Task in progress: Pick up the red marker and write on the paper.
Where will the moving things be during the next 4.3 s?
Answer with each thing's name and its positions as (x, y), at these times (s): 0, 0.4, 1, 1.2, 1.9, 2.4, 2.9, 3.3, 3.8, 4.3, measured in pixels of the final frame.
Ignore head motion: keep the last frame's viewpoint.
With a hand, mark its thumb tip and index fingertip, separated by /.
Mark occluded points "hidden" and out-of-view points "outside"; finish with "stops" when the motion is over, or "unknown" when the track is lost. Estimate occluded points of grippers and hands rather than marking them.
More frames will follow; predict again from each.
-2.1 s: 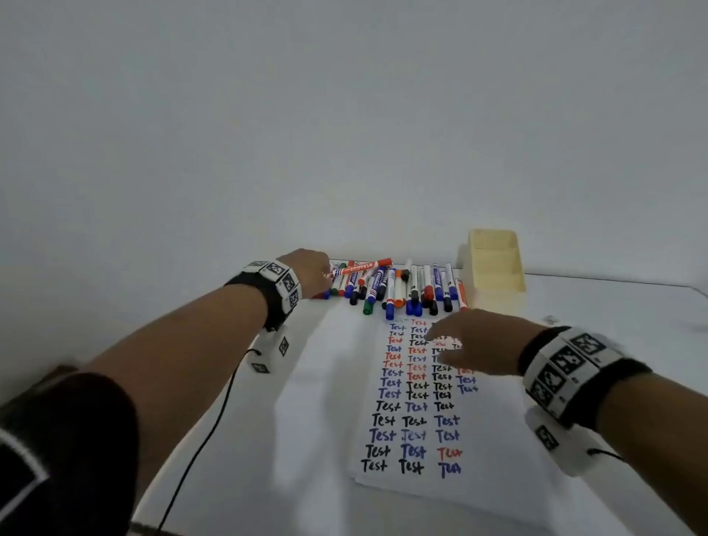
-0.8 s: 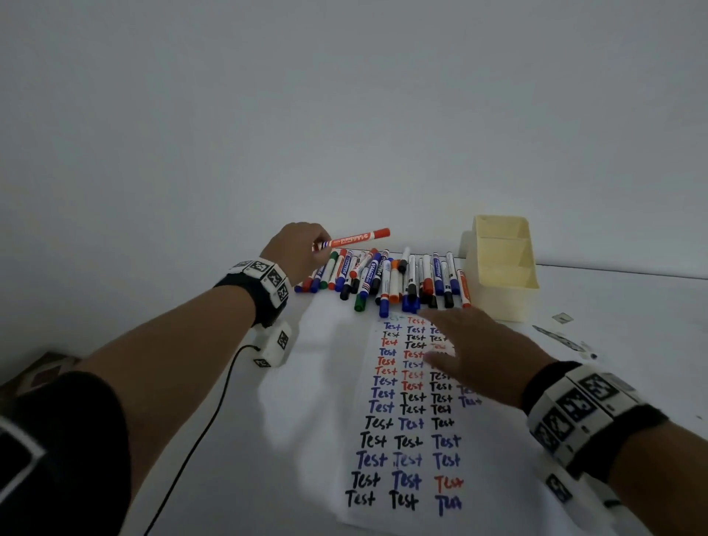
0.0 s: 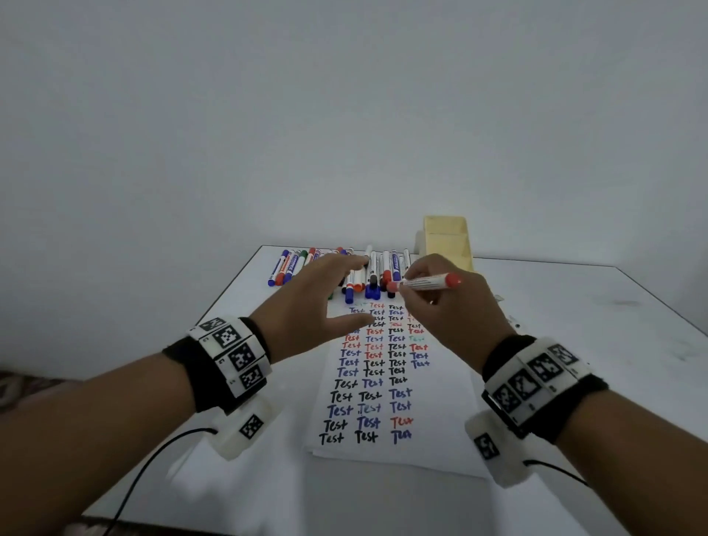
red marker with printed label: (426, 283) (430, 294) (429, 300) (451, 294) (450, 310) (463, 303) (464, 331) (460, 340) (449, 336) (471, 339)
red marker cap: (393, 286) (363, 289) (330, 292) (321, 293) (295, 305) stops
left hand: (373, 319)/(368, 260) (385, 303)/(393, 288) (377, 316)/(382, 299) (312, 303)/(328, 281) (294, 306)/(297, 302) (355, 349)/(358, 296) (356, 391)/(365, 334) stops
right hand: (403, 286)/(410, 286) (393, 308)/(399, 298) (422, 303)/(419, 301) (445, 295)/(444, 296) (441, 308)/(443, 315) (455, 300)/(450, 307) (433, 346)/(443, 334) (426, 359)/(433, 349) (419, 358)/(424, 353) (433, 352)/(438, 347)

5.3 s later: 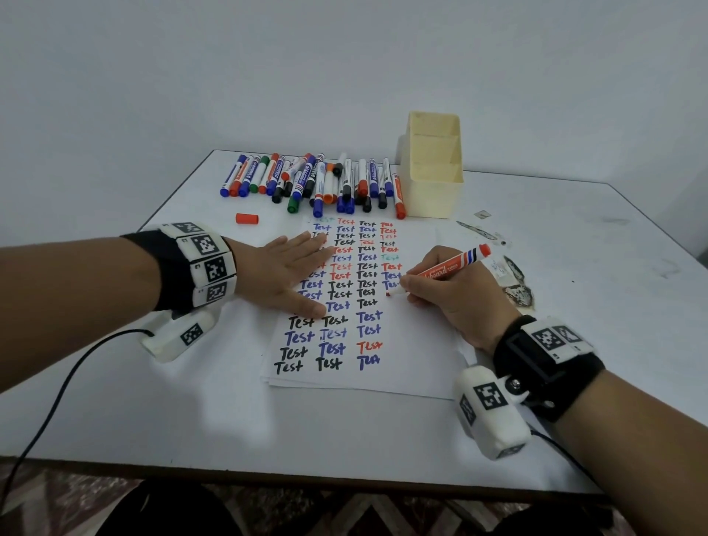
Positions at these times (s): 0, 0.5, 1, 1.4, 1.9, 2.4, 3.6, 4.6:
red marker with printed label: (446, 266) (445, 267) (448, 266) (455, 265) (455, 266) (459, 264) (464, 260) (436, 259)
red marker cap: (247, 219) (247, 219) (247, 219) (247, 219) (247, 219) (247, 219) (248, 216) (378, 248)
left hand: (327, 313)/(333, 250) (328, 312)/(332, 250) (327, 313)/(333, 250) (327, 313)/(333, 250) (327, 312)/(332, 250) (327, 313)/(333, 251) (244, 218)/(243, 221) (375, 252)/(382, 242)
right hand: (404, 280)/(411, 284) (404, 279)/(411, 281) (409, 279)/(417, 285) (413, 278)/(421, 284) (414, 280)/(422, 285) (419, 281)/(425, 285) (422, 265)/(429, 262) (434, 259)/(427, 253)

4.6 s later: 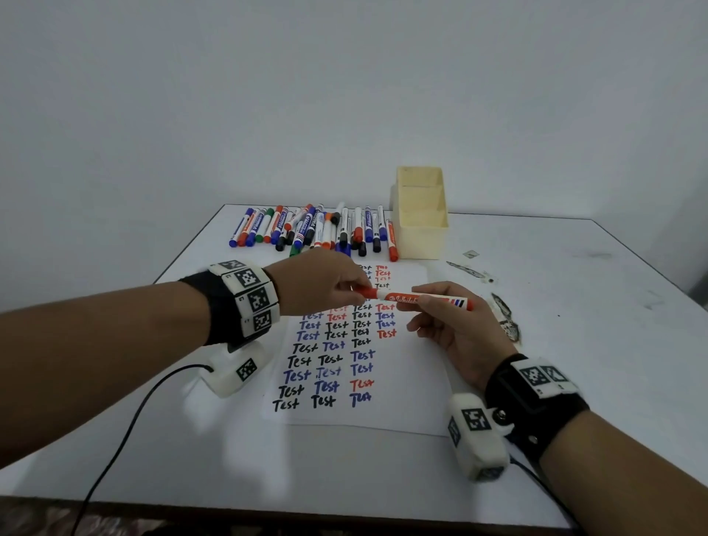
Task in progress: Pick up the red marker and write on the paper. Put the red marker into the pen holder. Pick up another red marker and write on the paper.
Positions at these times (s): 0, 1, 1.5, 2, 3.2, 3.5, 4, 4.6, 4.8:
red marker with printed label: (421, 300) (417, 299) (441, 162) (415, 160) (413, 176) stops
red marker with plain white barrel: (357, 224) (357, 224) (357, 224) (357, 224) hidden hidden (364, 243) (390, 230) (411, 266)
red marker cap: (366, 293) (366, 300) (407, 186) hidden hidden hidden hidden hidden hidden
red marker cap: hidden hidden hidden hidden hidden hidden hidden (380, 260) (378, 288)
left hand: (366, 295)/(373, 285) (335, 305)/(329, 263) (315, 332)/(311, 280) stops
right hand: (420, 299)/(413, 294) (421, 297)/(413, 293) (446, 156)/(458, 129) (419, 147)/(422, 138) (352, 218)/(351, 218) (352, 217)/(355, 228) (358, 231)/(363, 228) (384, 254)/(383, 245) (394, 284)/(394, 275)

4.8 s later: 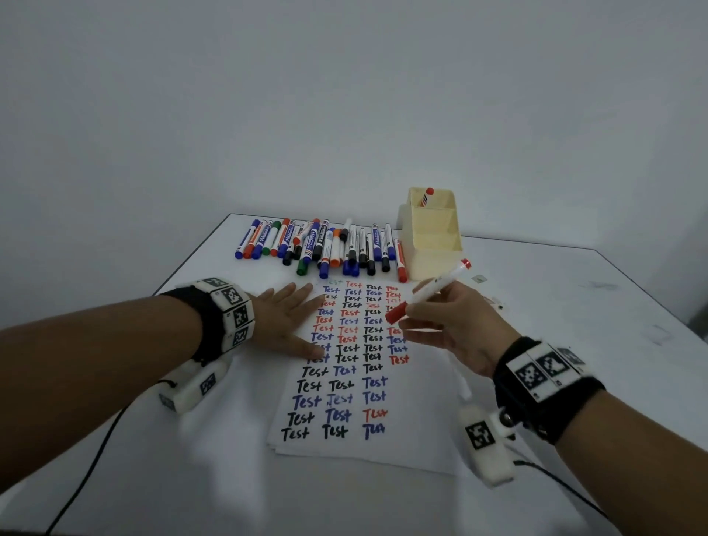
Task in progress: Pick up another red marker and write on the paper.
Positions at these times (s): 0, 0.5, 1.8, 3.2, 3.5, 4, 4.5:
red marker with plain white barrel: (428, 291) (436, 326) (434, 327) (444, 325) (446, 328) (453, 336) (447, 341)
red marker cap: (396, 313) (400, 330) (372, 322) hidden (274, 300) stops
left hand: (323, 356)/(321, 297) (341, 349)/(329, 288) (403, 332)/(395, 309) (335, 344)/(335, 292) (333, 383)/(339, 314) stops
right hand: (409, 309)/(409, 299) (435, 332)/(436, 317) (437, 332)/(432, 322) (439, 327)/(435, 319) (439, 328)/(435, 320) (426, 341)/(434, 339) (423, 348)/(431, 350)

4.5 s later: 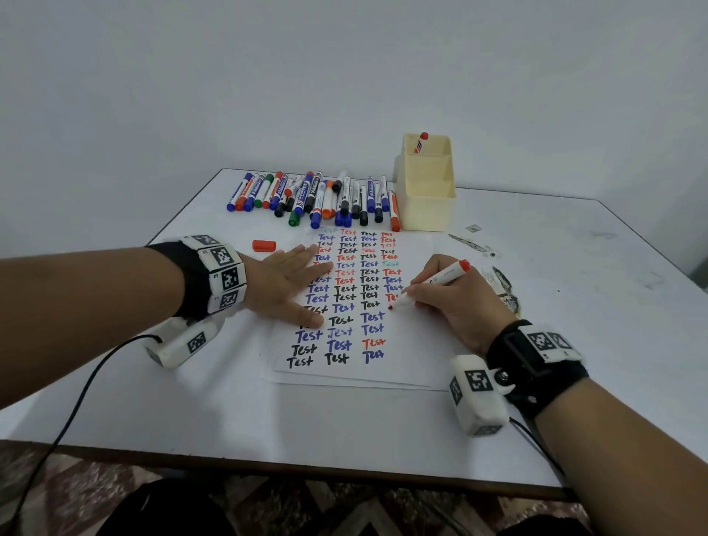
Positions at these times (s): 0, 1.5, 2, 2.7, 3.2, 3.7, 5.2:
red marker with plain white barrel: (433, 282) (443, 279) (443, 280) (439, 269) (425, 266) (418, 265) (416, 273)
red marker cap: (263, 245) (263, 245) (263, 245) (263, 245) (268, 244) (345, 257) (375, 272)
left hand: (324, 325)/(329, 265) (323, 325)/(329, 264) (326, 325)/(330, 265) (321, 300)/(331, 260) (269, 247)/(269, 244) (342, 265)/(348, 253) (370, 276)/(377, 276)
right hand: (409, 290)/(417, 290) (415, 289)/(426, 288) (418, 287)/(429, 287) (418, 275)/(428, 266) (424, 267)/(424, 261) (419, 271)/(417, 261) (413, 281)/(412, 270)

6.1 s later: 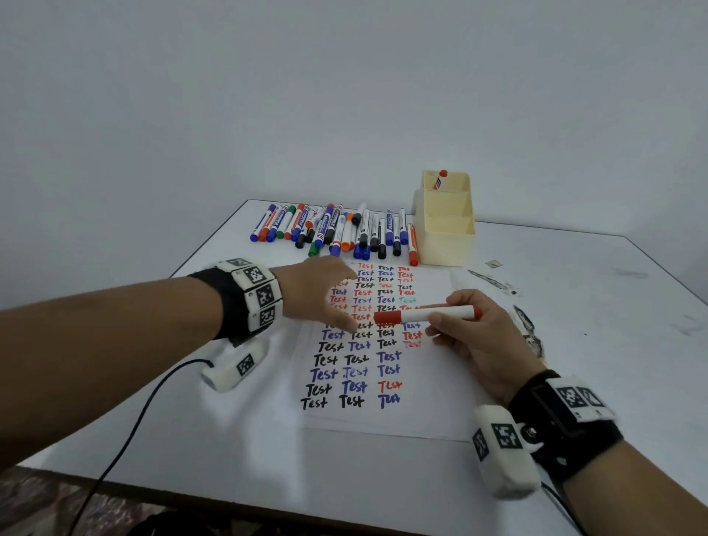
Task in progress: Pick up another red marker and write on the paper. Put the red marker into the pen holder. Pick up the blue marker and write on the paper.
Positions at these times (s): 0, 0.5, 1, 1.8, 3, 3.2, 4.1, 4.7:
red marker with plain white barrel: (428, 315) (464, 206) (456, 165) (435, 182) stops
blue marker: (263, 222) (263, 222) (263, 222) (263, 222) (262, 218) (255, 219) (346, 205) (417, 235)
red marker cap: (387, 317) (429, 221) (443, 182) hidden hidden hidden hidden hidden
left hand: (360, 327)/(357, 275) (327, 349)/(332, 280) (325, 351)/(333, 283) (326, 350)/(334, 283) (262, 238)/(259, 224) (248, 238)/(246, 228) (354, 214)/(350, 199) (410, 277)/(409, 218)
right hand: (434, 316)/(445, 303) (474, 202)/(486, 180) (463, 155)/(470, 139) (407, 249)/(414, 236) (411, 328)/(405, 296) (412, 325)/(406, 295) (405, 284)/(408, 254) (417, 239)/(434, 226)

